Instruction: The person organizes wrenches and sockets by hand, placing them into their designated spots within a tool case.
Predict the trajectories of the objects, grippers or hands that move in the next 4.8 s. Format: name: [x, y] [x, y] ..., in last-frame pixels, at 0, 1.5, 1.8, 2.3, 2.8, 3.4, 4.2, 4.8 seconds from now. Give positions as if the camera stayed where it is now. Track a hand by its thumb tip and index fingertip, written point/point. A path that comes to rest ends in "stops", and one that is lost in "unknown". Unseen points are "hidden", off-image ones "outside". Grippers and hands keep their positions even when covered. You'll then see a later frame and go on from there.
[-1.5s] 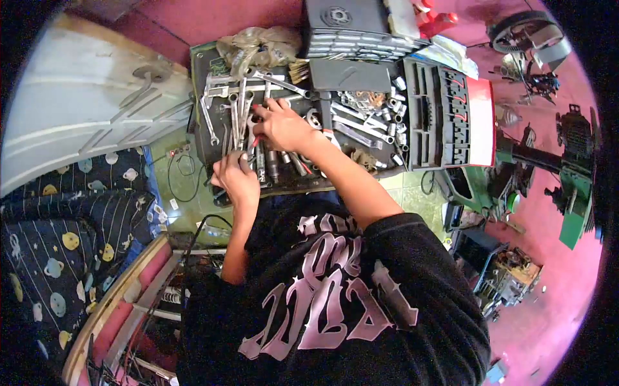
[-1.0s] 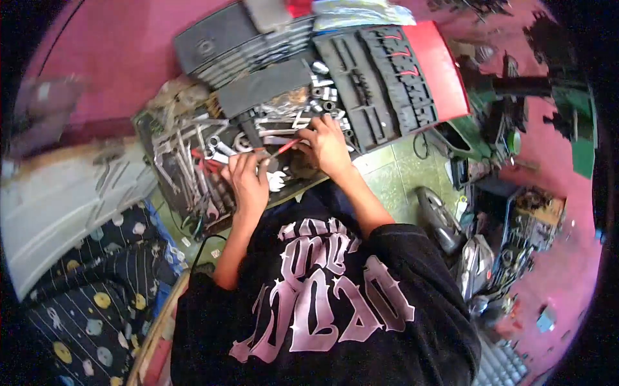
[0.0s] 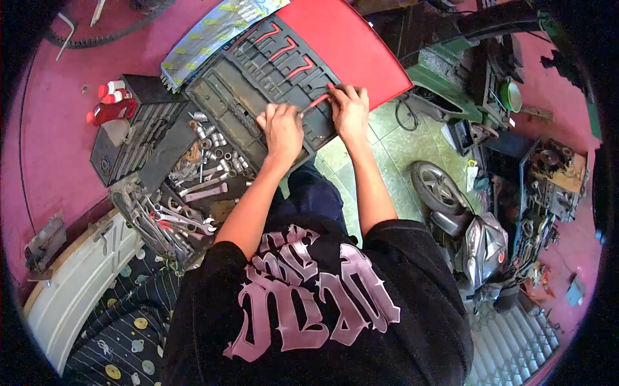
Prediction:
red-handled hex key: hidden hidden [148, 227] [147, 227] [145, 227] [129, 228] [227, 168] [338, 124]
left hand: [299, 116]/[298, 111] [182, 222]/[178, 218] [163, 241]/[159, 237] [150, 222]/[147, 214] [149, 227]/[146, 223] [144, 229]/[137, 224] [230, 183]/[224, 171] [324, 140]/[324, 131]
right hand: [330, 99]/[329, 88] [247, 168]/[241, 161] [185, 220]/[179, 215] [156, 223]/[154, 218] [152, 222]/[148, 218] [134, 231]/[127, 227] [234, 163]/[233, 146] [343, 124]/[351, 108]

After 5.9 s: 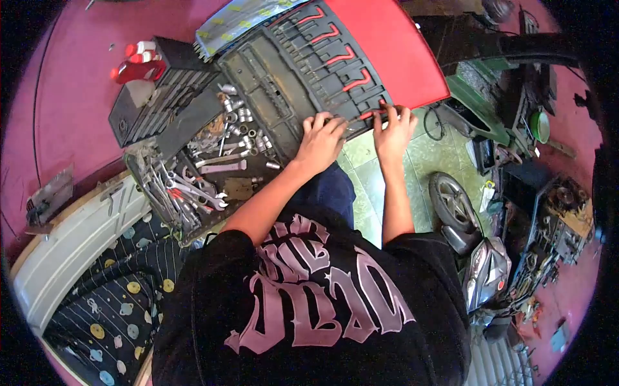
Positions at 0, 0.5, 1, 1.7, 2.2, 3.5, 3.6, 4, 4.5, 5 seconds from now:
small red-handled driver: hidden hidden hidden [189, 204] [205, 215] [299, 91] [306, 73] [303, 32] stops
left hand: [342, 142]/[345, 124] [271, 171]/[273, 161] [190, 205]/[188, 199] [193, 206]/[192, 201] [198, 218]/[197, 215] [282, 110]/[279, 104] [285, 92]/[283, 86] [283, 49]/[280, 44] [284, 44]/[283, 39] [280, 55]/[277, 47]
right hand: [377, 113]/[385, 103] [335, 137]/[339, 125] [222, 196]/[217, 187] [212, 213]/[213, 208] [217, 215]/[216, 212] [312, 89]/[311, 81] [318, 71]/[317, 63] [313, 32]/[316, 26] [314, 27]/[311, 21] [321, 49]/[325, 42]

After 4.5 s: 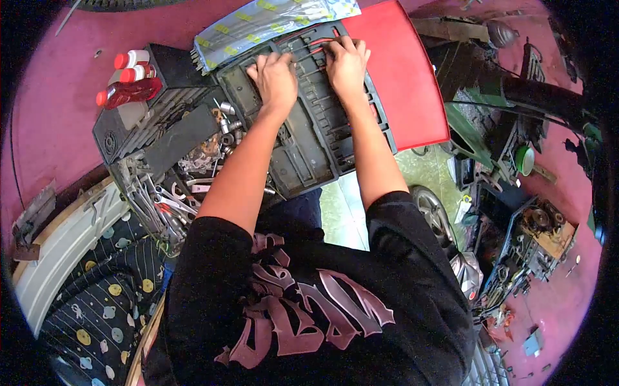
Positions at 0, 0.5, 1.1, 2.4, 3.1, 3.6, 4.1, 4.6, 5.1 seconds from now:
small red-handled driver: hidden hidden hidden [154, 215] [202, 201] [299, 141] [325, 82] [327, 76] [329, 75]
left hand: [293, 65]/[293, 60] [289, 80]/[287, 71] [201, 200]/[199, 195] [171, 214]/[162, 208] [200, 209]/[198, 205] [276, 155]/[275, 148] [301, 97]/[300, 92] [305, 90]/[306, 82] [255, 164]/[258, 156]
right hand: [328, 52]/[326, 44] [334, 81]/[339, 73] [295, 185]/[296, 177] [165, 219]/[161, 214] [211, 200]/[206, 195] [313, 139]/[314, 134] [338, 84]/[341, 79] [341, 79]/[339, 72] [355, 134]/[356, 126]

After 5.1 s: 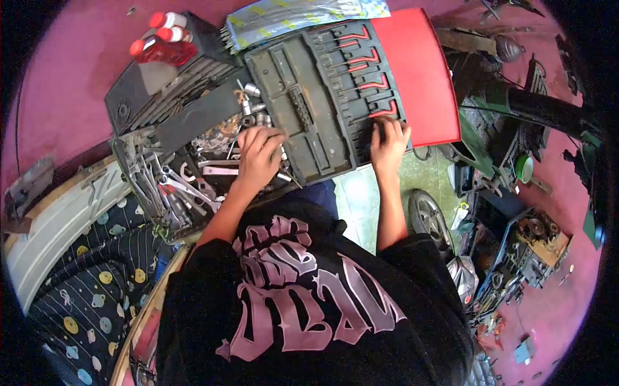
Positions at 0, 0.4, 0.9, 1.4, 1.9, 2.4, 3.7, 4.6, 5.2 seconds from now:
small red-handled driver: hidden hidden [169, 189] [169, 189] [171, 187] [169, 192] [284, 151] [357, 98] [368, 94]
left hand: [279, 146]/[283, 138] [228, 177]/[228, 170] [175, 203]/[170, 199] [164, 191]/[157, 184] [170, 189]/[166, 185] [168, 195]/[164, 188] [268, 169]/[270, 159] [343, 104]/[345, 97] [336, 118]/[339, 109]
right hand: [377, 126]/[379, 118] [333, 118]/[332, 110] [203, 189]/[198, 183] [183, 202]/[182, 197] [182, 201]/[176, 193] [180, 204]/[173, 196] [286, 164]/[282, 153] [365, 101]/[366, 93] [368, 111]/[373, 104]

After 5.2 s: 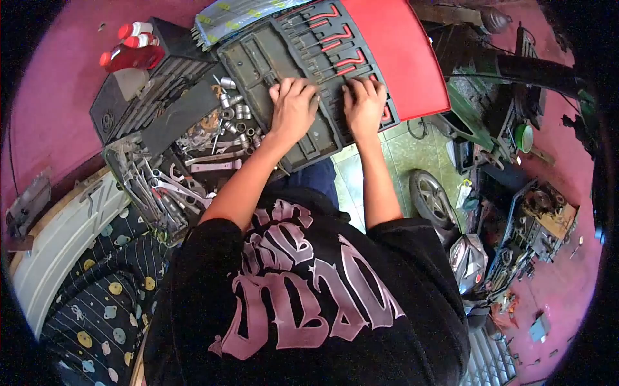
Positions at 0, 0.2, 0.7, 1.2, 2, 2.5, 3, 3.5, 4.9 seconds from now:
small red-handled driver: hidden hidden hidden [161, 192] [153, 193] [151, 195] [152, 193] [156, 202] [351, 104]
left hand: [314, 99]/[316, 89] [290, 121]/[291, 112] [203, 179]/[200, 173] [163, 207]/[159, 203] [174, 197]/[163, 189] [175, 197]/[162, 191] [173, 195]/[164, 191] [166, 207]/[163, 203] [339, 115]/[341, 107]
right hand: [347, 88]/[350, 80] [344, 107]/[348, 100] [282, 141]/[280, 133] [190, 203]/[182, 198] [162, 194]/[157, 188] [159, 196]/[157, 192] [162, 196]/[160, 193] [165, 206]/[163, 202] [363, 107]/[362, 97]

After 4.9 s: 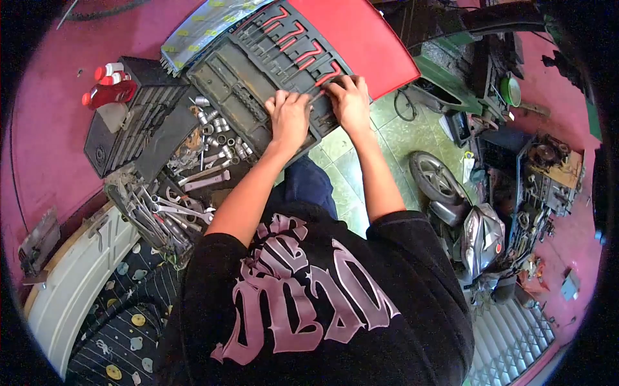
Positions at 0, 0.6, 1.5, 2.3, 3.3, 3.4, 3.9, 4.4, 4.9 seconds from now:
small red-handled driver: [152, 223] [152, 223] [152, 223] [157, 228] [196, 212] [211, 205] [318, 142] [341, 117] [350, 113]
left hand: [309, 107]/[309, 100] [297, 127]/[299, 117] [169, 234]/[164, 230] [171, 226]/[164, 224] [195, 221]/[193, 213] [208, 213]/[207, 206] [305, 156]/[307, 146] [325, 130]/[326, 122] [333, 79]/[337, 71]
right hand: [330, 94]/[327, 85] [333, 111]/[334, 102] [195, 207]/[190, 202] [158, 226]/[159, 221] [211, 207]/[200, 198] [227, 201]/[216, 191] [328, 140]/[328, 130] [346, 119]/[346, 108] [394, 82]/[403, 72]

